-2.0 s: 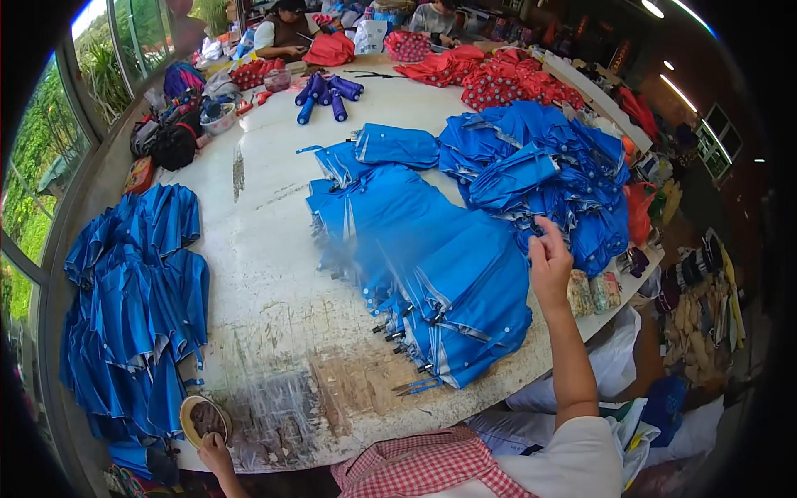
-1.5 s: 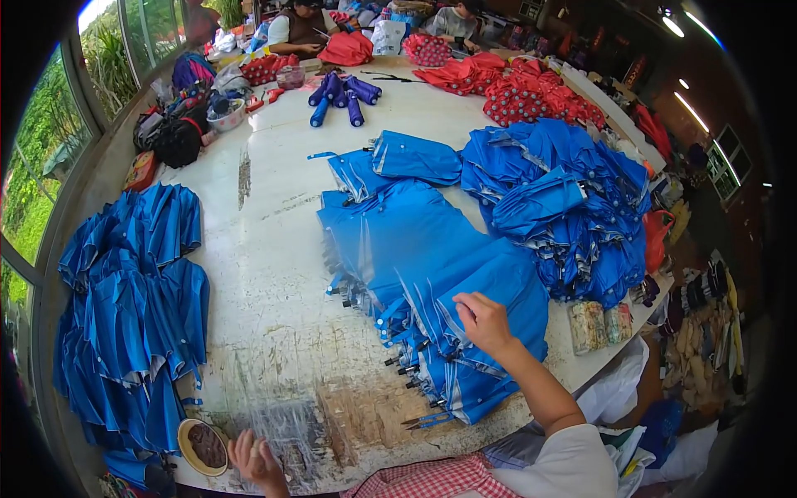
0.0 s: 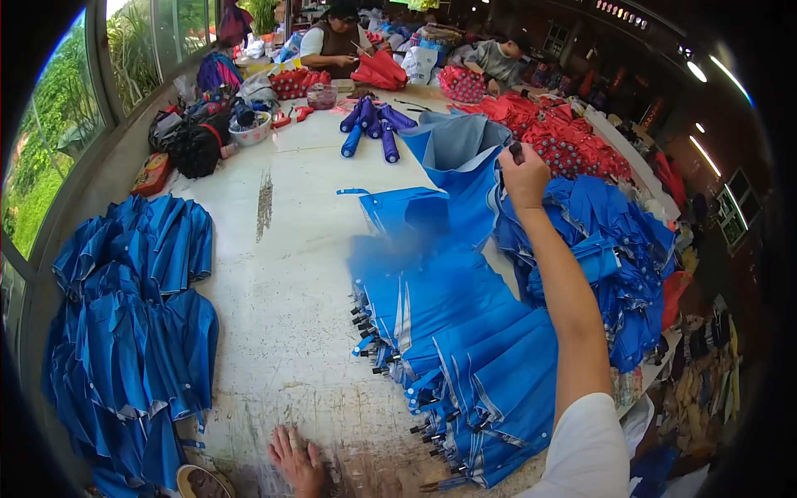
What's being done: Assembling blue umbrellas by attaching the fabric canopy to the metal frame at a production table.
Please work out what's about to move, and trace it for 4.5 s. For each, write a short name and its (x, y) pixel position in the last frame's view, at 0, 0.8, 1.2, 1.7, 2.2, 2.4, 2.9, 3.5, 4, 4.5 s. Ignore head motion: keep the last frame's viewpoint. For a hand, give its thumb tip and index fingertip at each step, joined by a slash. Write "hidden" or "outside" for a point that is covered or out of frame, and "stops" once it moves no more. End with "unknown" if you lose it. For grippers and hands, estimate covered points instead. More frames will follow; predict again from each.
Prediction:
blue folding umbrella: (461, 168) (119, 400) outside hidden hidden hidden hidden outside outside outside
blue thread snips: (445, 483) (445, 483) (445, 483) (445, 483) (445, 483) (445, 483) (445, 483) (450, 476) (455, 470) outside
left hand: (312, 447)/(292, 431) outside outside unknown
right hand: (505, 152)/(509, 154) outside outside outside unknown

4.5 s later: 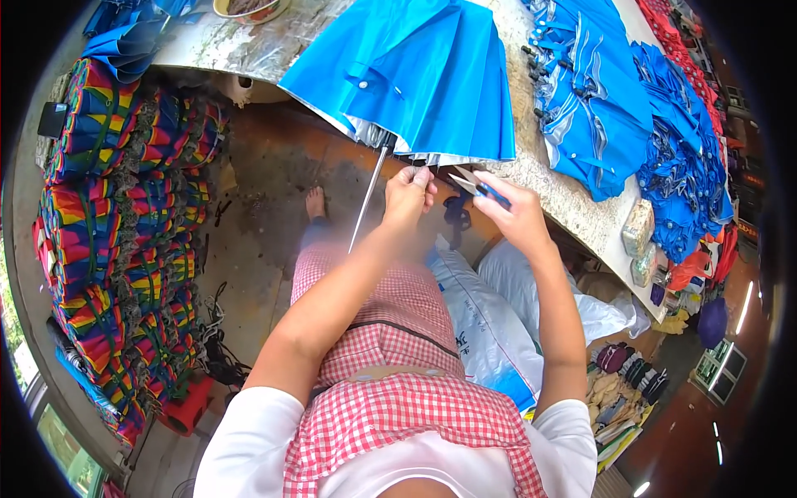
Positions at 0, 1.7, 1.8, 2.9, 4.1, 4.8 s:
blue folding umbrella: (411, 77) (401, 77) (402, 77) (391, 67) (568, 165) hidden
blue thread snips: (479, 188) (417, 194) (413, 195) (423, 171) hidden (511, 115)
left hand: (428, 170)/(432, 177) (367, 221)/(374, 220) (370, 222)/(378, 222) (355, 217)/(370, 220) (459, 154)/(483, 93) unknown
right hand: (484, 197)/(483, 173) (418, 200)/(422, 184) (412, 203)/(414, 191) (427, 184)/(431, 164) (629, 138)/(626, 104) outside

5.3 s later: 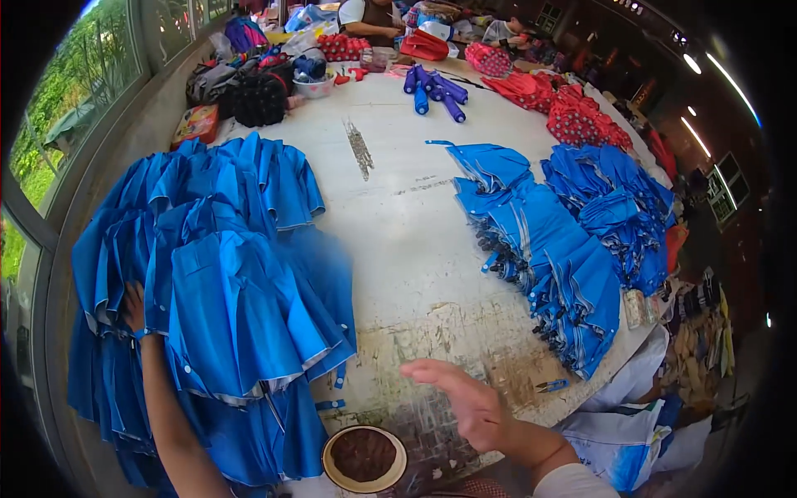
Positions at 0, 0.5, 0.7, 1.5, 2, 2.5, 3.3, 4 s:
blue folding umbrella: (124, 255) (119, 277) (119, 277) (119, 277) (119, 277) (119, 277) hidden hidden
blue folding umbrella: (588, 326) (588, 326) (588, 326) (611, 315) (600, 320) (598, 378) (660, 436) hidden
left hand: (143, 294)/(134, 279) (181, 368)/(166, 354) (291, 465)/(282, 455) (600, 485)/(590, 483) (398, 467)/(384, 464) (539, 412)/(553, 396) (587, 449)/(597, 426) unknown
right hand: (465, 422)/(416, 370) (699, 451)/(711, 438) (663, 384)/(667, 379) (582, 319)/(583, 310) (570, 337)/(573, 334) (621, 422)/(624, 420) (599, 458)/(604, 444) (637, 464)/(644, 448)

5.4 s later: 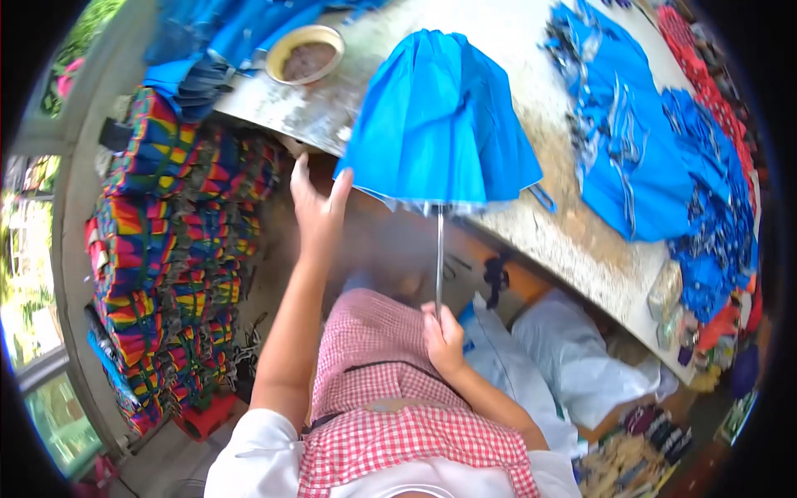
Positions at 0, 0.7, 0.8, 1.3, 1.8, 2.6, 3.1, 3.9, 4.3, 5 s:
blue folding umbrella: (438, 124) hidden hidden outside outside outside hidden hidden hidden hidden
blue folding umbrella: (598, 37) (598, 37) (598, 37) (613, 45) outside outside hidden (441, 79) (418, 125) (546, 52)
left hand: (351, 171)/(315, 154) outside unknown
right hand: (424, 317)/(423, 309) (520, 165)/(520, 154) (536, 112)/(535, 101) (583, 31)/(583, 29) (573, 1)/outside (533, 270)/(557, 229) (540, 366)/(527, 306) (403, 328)/(403, 309) (396, 314)/(393, 308) (498, 243)/(514, 224)

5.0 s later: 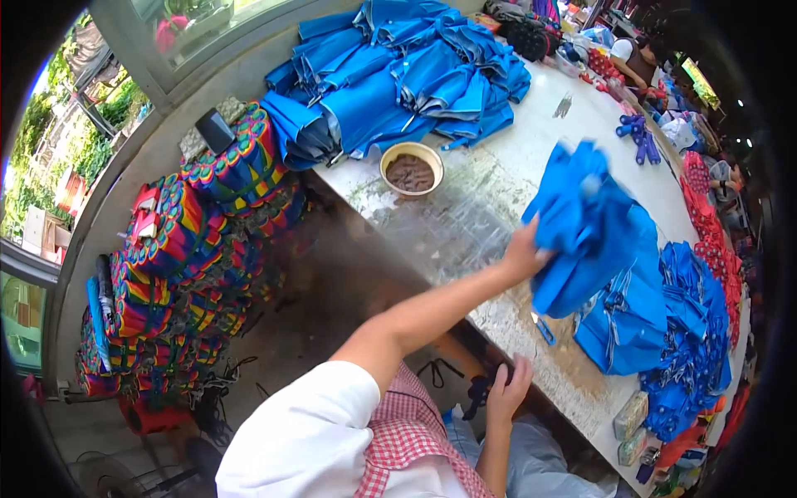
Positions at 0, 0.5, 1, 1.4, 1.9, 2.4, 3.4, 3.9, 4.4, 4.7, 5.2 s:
blue folding umbrella: (583, 230) (334, 43) (409, 15) (409, 15) (409, 15) hidden hidden hidden hidden hidden hidden
blue folding umbrella: hidden (637, 272) (637, 272) (647, 309) (649, 315) (668, 308) (658, 122) (714, 122) (651, 30) (621, 190) (492, 274)
left hand: (571, 232)/(558, 188) (321, 75)/(320, 55) (360, 125)/(362, 117) (416, 196)/(423, 184) (419, 190)/(420, 186) (454, 193)/(457, 186) (570, 193)/(586, 202) (640, 146)/(656, 170) (642, 28)/(666, 68) (570, 273)/(577, 286) (444, 366)/(447, 366)
right hand: (509, 362)/(524, 351) (389, 173)/(393, 161) (532, 244)/(537, 240) (598, 316)/(600, 315) (610, 315)/(612, 314) (689, 310)/(685, 310) (526, 347)/(552, 326) (560, 390)/(550, 363) (535, 440)/(524, 411) (475, 399)/(480, 376) (414, 395)/(411, 392)

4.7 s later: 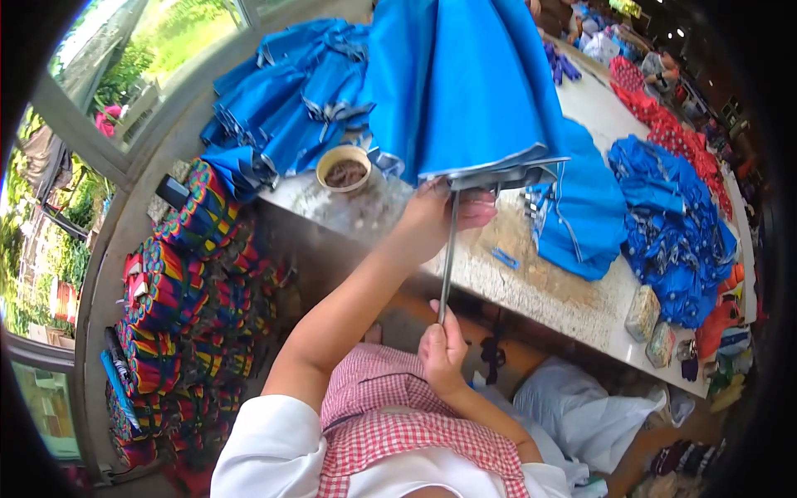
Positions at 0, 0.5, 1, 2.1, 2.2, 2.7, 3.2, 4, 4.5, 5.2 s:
blue folding umbrella: (461, 87) (429, 223) (427, 226) (426, 229) (425, 229) (424, 226) (428, 238) (425, 234) (445, 178) (484, 277)
blue thread snips: (503, 258) (512, 253) (519, 248) (558, 272) (515, 281) (406, 274) (457, 322) (541, 280) (541, 280) hidden
left hand: (452, 174)/(472, 184) (420, 322)/(424, 322) (382, 288)/(375, 278) (376, 282)/(376, 282) (376, 282)/(374, 281) (374, 285)/(373, 281) (433, 298)/(438, 299) (321, 326)/(320, 310) (408, 158)/(413, 164) (449, 255)/(468, 235)
right hand: (431, 325)/(429, 304) (403, 359)/(401, 358) (519, 252)/(519, 237) (557, 271)/(547, 263) (511, 277)/(503, 263) (411, 283)/(409, 270) (451, 325)/(457, 314) (521, 298)/(537, 285) (452, 315)/(448, 305) (537, 194)/(534, 184)

